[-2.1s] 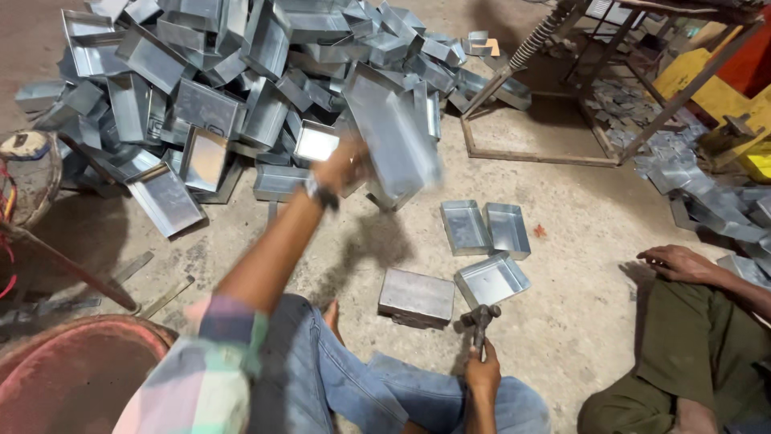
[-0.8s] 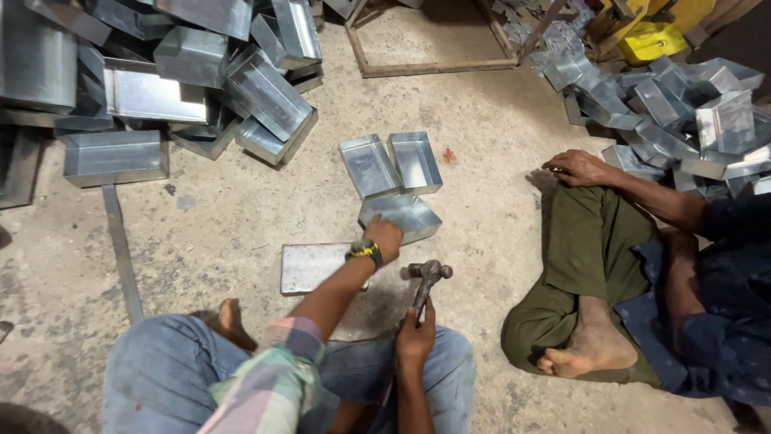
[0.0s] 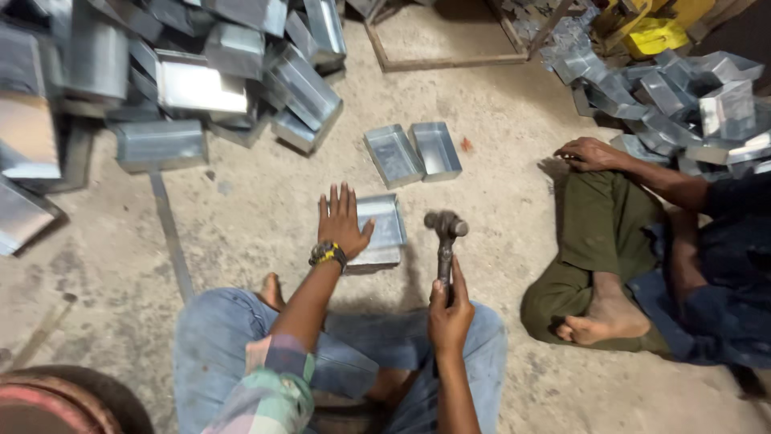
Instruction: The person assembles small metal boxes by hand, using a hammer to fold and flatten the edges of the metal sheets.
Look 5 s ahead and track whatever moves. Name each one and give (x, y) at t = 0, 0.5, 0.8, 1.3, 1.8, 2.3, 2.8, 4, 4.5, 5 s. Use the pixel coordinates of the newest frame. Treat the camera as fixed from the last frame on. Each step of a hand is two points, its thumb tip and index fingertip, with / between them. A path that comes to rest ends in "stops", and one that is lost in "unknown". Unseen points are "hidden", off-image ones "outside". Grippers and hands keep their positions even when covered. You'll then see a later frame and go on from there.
ball-peen hammer: (445, 256) (422, 254) (423, 258) (437, 260) (465, 266) (479, 268) (439, 257) (459, 255) (470, 240) (416, 251)
open sheet-metal box: (365, 223) (365, 226) (366, 222) (367, 242) (362, 222) (363, 226) (358, 228) (361, 235) (354, 238) (352, 240)
left hand: (372, 219)/(349, 186) (369, 217)/(356, 183) (371, 220)/(357, 187) (355, 256)/(353, 233) (378, 240)/(364, 194) (380, 246)/(369, 198) (381, 252)/(371, 203) (357, 216)/(364, 208) (364, 245)/(360, 225) (362, 244)/(359, 225)
right hand: (439, 281)/(457, 257) (421, 277)/(433, 250) (421, 282)/(435, 257) (432, 282)/(445, 261) (448, 293)/(462, 270) (457, 301)/(472, 279) (434, 283)/(447, 266) (449, 273)/(455, 262) (446, 249)/(452, 235) (415, 278)/(422, 261)

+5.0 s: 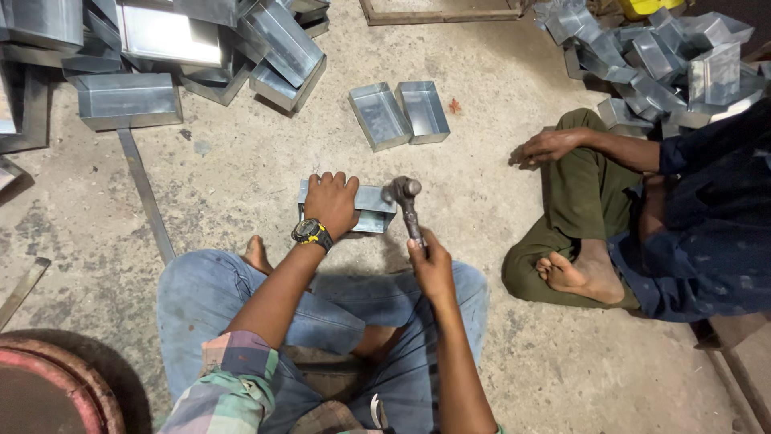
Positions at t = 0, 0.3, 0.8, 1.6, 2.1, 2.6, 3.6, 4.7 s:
ball-peen hammer: (410, 217) (419, 226) (517, 193) (383, 206) (391, 226) (470, 217) (419, 205) (436, 249)
open sheet-metal box: (347, 204) (350, 210) (384, 200) (386, 200) (381, 200) (370, 242) (364, 229) (358, 202)
left hand: (354, 209)/(352, 190) (352, 206)/(352, 192) (354, 218)/(345, 198) (352, 211)/(343, 198) (347, 214)/(340, 194) (352, 227)/(366, 239) (347, 219)/(342, 215) (357, 199)/(360, 186)
right hand: (408, 243)/(415, 227) (416, 244)/(413, 235) (488, 236)/(485, 199) (395, 238)/(397, 204) (398, 256)/(403, 223) (458, 255)/(479, 222) (422, 244)/(428, 214) (437, 274)/(446, 249)

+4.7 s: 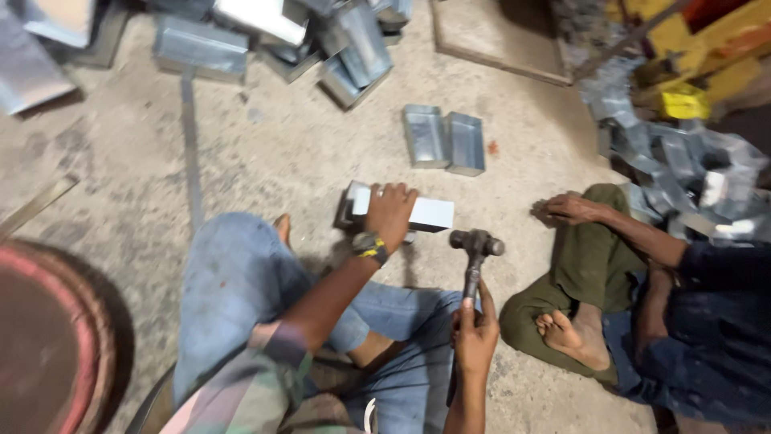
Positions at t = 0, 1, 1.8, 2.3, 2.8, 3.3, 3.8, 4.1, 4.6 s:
ball-peen hammer: (471, 277) (411, 216) (471, 256) (468, 239) (538, 257) (531, 260) (547, 249) (577, 235) (467, 231)
open sheet-metal box: (404, 212) (421, 222) (409, 214) (420, 210) (390, 203) (386, 204) (422, 208) (433, 212) (436, 218)
left hand: (403, 209)/(410, 198) (374, 226)/(369, 209) (406, 205)/(410, 189) (384, 213)/(383, 195) (397, 202)/(397, 194) (394, 201)/(394, 191) (397, 221)/(392, 197) (399, 227)/(397, 207) (405, 228)/(399, 206)
right hand: (468, 300)/(479, 279) (404, 239)/(419, 208) (461, 280)/(481, 255) (460, 268)/(478, 241) (503, 288)/(542, 266) (501, 290)/(533, 268) (525, 285)/(560, 254) (531, 270)/(585, 246) (449, 265)/(468, 234)

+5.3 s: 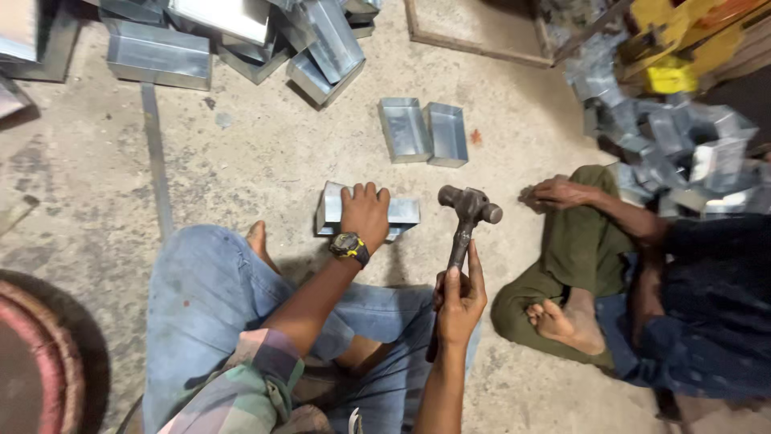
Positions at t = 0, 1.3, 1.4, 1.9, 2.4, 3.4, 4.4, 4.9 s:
ball-peen hammer: (460, 241) (450, 266) (447, 266) (433, 265) (414, 259) (410, 257) (421, 247) (499, 257)
open sheet-metal box: (370, 212) (313, 37) outside hidden hidden hidden hidden hidden
open sheet-metal box: (405, 130) (405, 130) (405, 130) (405, 130) (405, 130) (368, 202) (375, 205) (377, 195)
left hand: (379, 208)/(379, 201) (270, 10)/(284, 43) outside (283, 137)/(281, 144) (411, 182)/(411, 149) (396, 240)/(394, 233) (378, 197)/(364, 160) (390, 189)/(372, 155)
right hand: (451, 268)/(472, 243) (442, 265)/(456, 251) (438, 270)/(453, 256) (424, 266)/(438, 252) (400, 276)/(415, 256) (397, 271)/(411, 253) (408, 258)/(426, 244) (466, 275)/(500, 264)

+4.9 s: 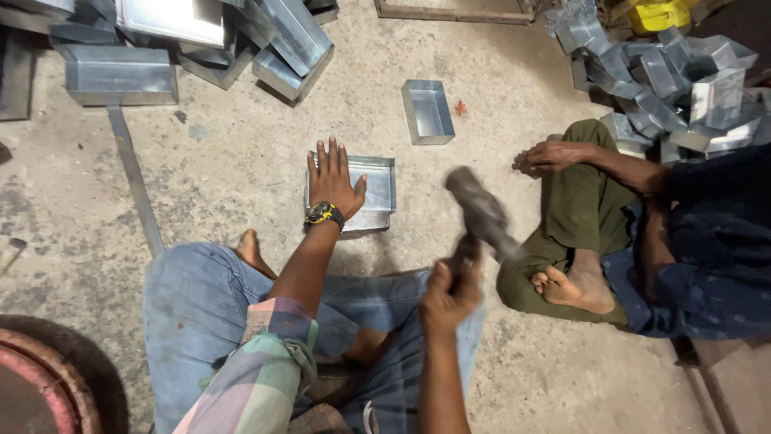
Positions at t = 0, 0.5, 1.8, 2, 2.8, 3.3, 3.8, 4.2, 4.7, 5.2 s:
ball-peen hammer: (473, 239) (471, 227) (416, 224) (428, 227) (418, 212) (410, 222) (399, 211) (429, 227) (588, 298) (474, 227)
open sheet-metal box: (353, 184) (353, 183) (351, 212) (365, 209) (350, 175) (349, 190) (344, 209) (350, 206) (347, 198) (350, 195)
left hand: (363, 177)/(339, 143) (364, 176)/(341, 144) (359, 205)/(341, 181) (347, 185)/(339, 168) (363, 191)/(349, 166) (362, 199)/(348, 172) (364, 228)/(347, 202) (347, 182)/(346, 179) (357, 205)/(355, 182) (358, 204)/(355, 184)
right hand: (442, 261)/(475, 246) (448, 264)/(476, 237) (415, 241)/(426, 222) (423, 251)/(433, 232) (414, 234)/(425, 217) (409, 239)/(417, 220) (402, 236)/(413, 215) (417, 251)/(430, 239) (511, 264)/(503, 242) (448, 251)/(435, 244)

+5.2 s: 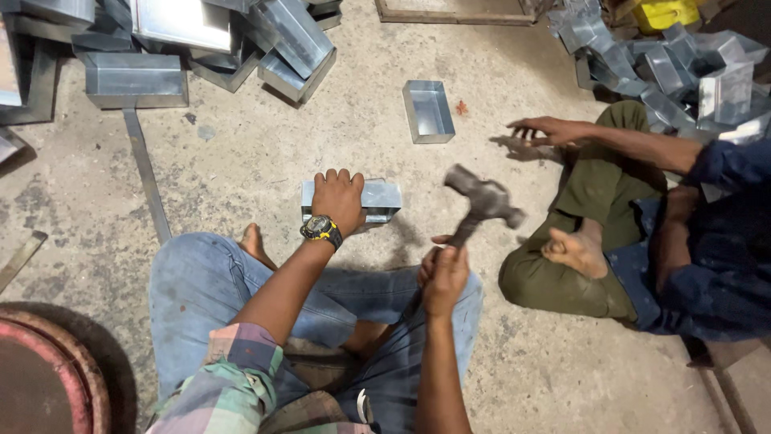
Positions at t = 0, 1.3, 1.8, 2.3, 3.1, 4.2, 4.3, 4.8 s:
ball-peen hammer: (467, 225) (404, 238) (373, 230) (491, 200) (632, 302) (411, 231) (433, 229) (454, 198)
open sheet-metal box: (351, 199) (358, 207) (357, 210) (363, 196) (349, 208) (349, 210) (350, 205) (386, 201)
left hand: (357, 207)/(354, 188) (326, 228)/(311, 205) (321, 224)/(309, 202) (363, 185)/(363, 177) (347, 211)/(344, 194) (347, 206)/(345, 195) (349, 212)/(344, 192) (358, 224)/(347, 203)
right hand: (443, 249)/(431, 244) (378, 261)/(377, 265) (369, 251)/(373, 263) (461, 233)/(452, 231) (565, 294)/(547, 256) (421, 254)/(418, 251) (431, 259)/(423, 253) (422, 224)/(423, 213)

